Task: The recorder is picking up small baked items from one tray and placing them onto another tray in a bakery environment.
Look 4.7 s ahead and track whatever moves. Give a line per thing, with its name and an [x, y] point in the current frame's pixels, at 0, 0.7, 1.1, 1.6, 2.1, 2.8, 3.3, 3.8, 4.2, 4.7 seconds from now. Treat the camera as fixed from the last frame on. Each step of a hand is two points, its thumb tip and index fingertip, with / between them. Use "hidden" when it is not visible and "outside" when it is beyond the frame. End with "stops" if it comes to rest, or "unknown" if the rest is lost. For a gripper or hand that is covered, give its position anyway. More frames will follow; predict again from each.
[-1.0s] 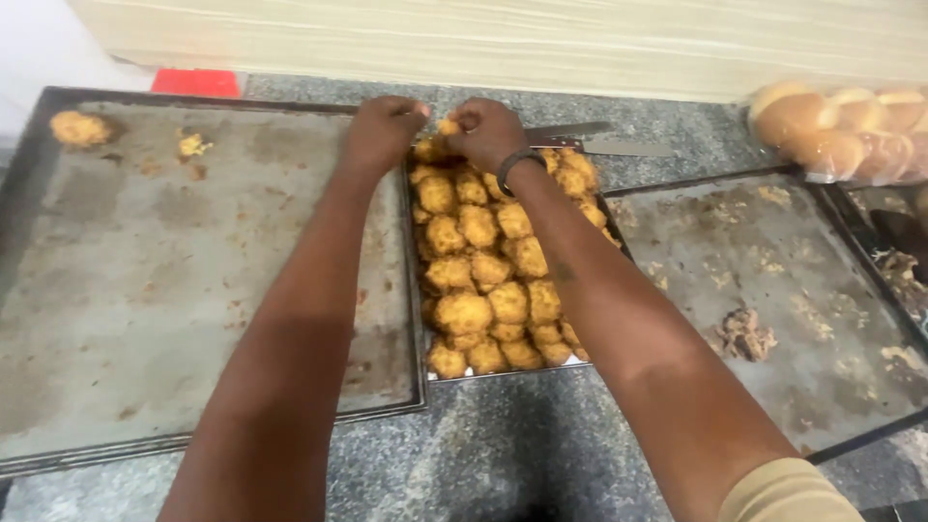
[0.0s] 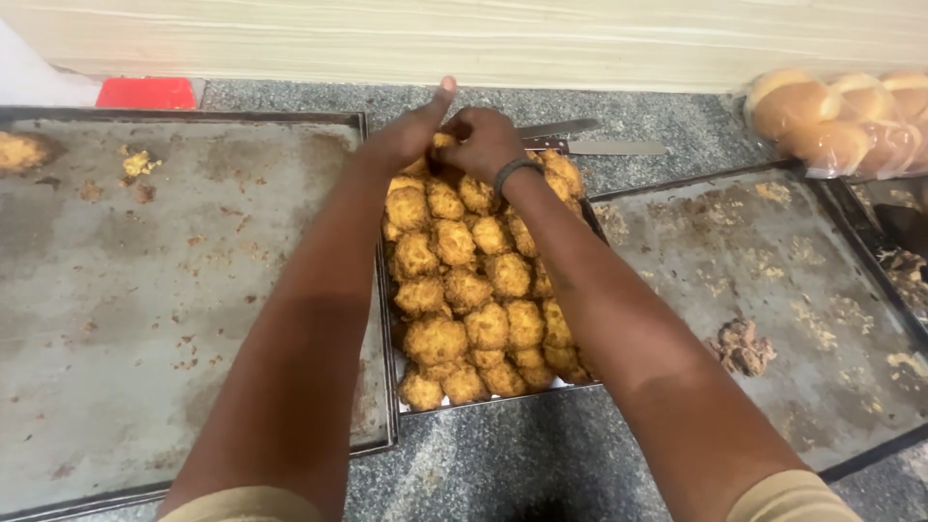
golden baked ball: [442, 142] [433, 148] [418, 160] stops
golden baked ball: [17, 151] [17, 151] [17, 151] [17, 151] [17, 151] [48, 180] [61, 191] [136, 190] [291, 172] [467, 147]
left hand: [449, 80]/[444, 107] [432, 90]/[428, 124] [407, 80]/[403, 101] [220, 127]/[230, 136] outside outside outside [62, 226]/[65, 194] [258, 193]/[260, 165] [461, 162]/[453, 152]
right hand: [436, 153]/[446, 139] [436, 159]/[439, 151] [436, 145]/[437, 128] [276, 189]/[269, 178] [48, 218]/[36, 180] [17, 200]/outside [6, 219]/outside [103, 232]/[78, 180] [283, 220]/[278, 151] [475, 190]/[472, 126]

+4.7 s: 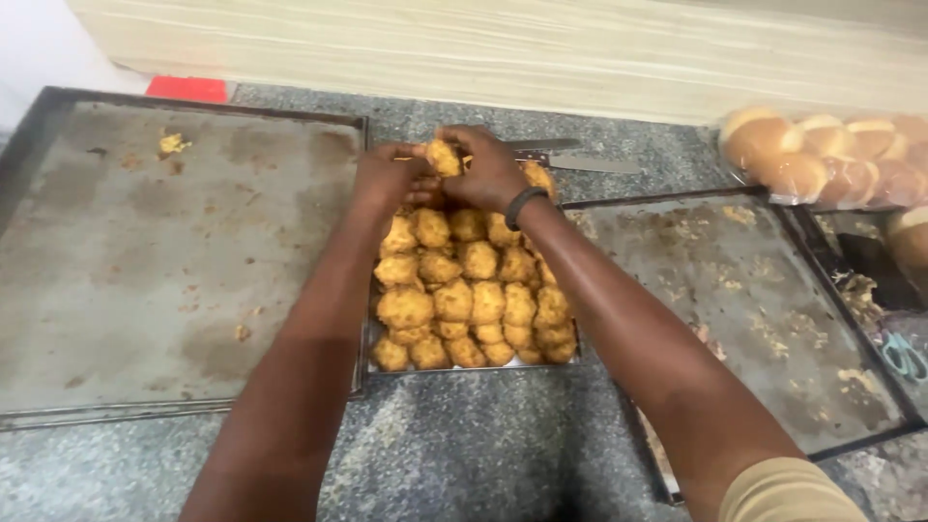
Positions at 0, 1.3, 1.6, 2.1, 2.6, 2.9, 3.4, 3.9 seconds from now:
golden baked ball: [444, 157] [489, 167] [461, 168] [461, 168] hidden hidden hidden hidden
left hand: [428, 163]/[424, 156] [494, 186]/[471, 154] [432, 231]/[404, 183] outside unknown
right hand: [438, 187]/[440, 133] [500, 163]/[489, 149] [487, 162]/[479, 143] outside outside unknown

